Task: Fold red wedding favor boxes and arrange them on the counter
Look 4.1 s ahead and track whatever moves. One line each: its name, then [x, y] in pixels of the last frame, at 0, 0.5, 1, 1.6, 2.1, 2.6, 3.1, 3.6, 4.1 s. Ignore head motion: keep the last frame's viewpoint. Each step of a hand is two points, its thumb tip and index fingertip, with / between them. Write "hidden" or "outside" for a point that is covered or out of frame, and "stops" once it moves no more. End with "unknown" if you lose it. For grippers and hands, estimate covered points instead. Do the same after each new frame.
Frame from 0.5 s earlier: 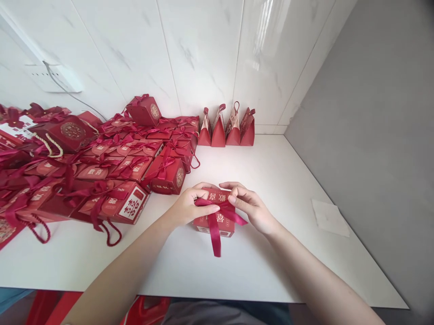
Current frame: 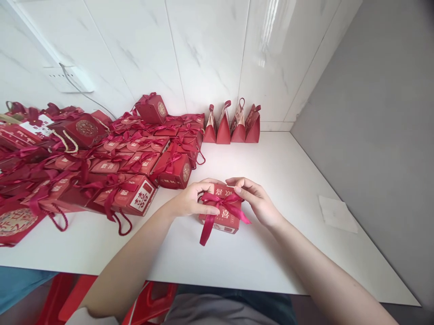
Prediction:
red favor box with ribbon bow: [220, 209] [223, 209] [221, 206] [223, 207] [227, 209] [234, 206] stops
left hand: [220, 213]/[209, 204] [221, 194]/[214, 201] [205, 192]/[206, 185] [209, 199]/[200, 209] [201, 229]/[191, 227] [190, 215]/[198, 205] [235, 197]/[235, 196] [231, 199]/[232, 199] [221, 187]/[219, 189]
right hand: [236, 186]/[238, 196] [240, 187]/[243, 202] [234, 193]/[239, 206] [236, 187]/[241, 202] [237, 186]/[244, 201] [254, 172]/[250, 191] [242, 190]/[248, 204] [240, 184]/[248, 196] [248, 192]/[250, 198]

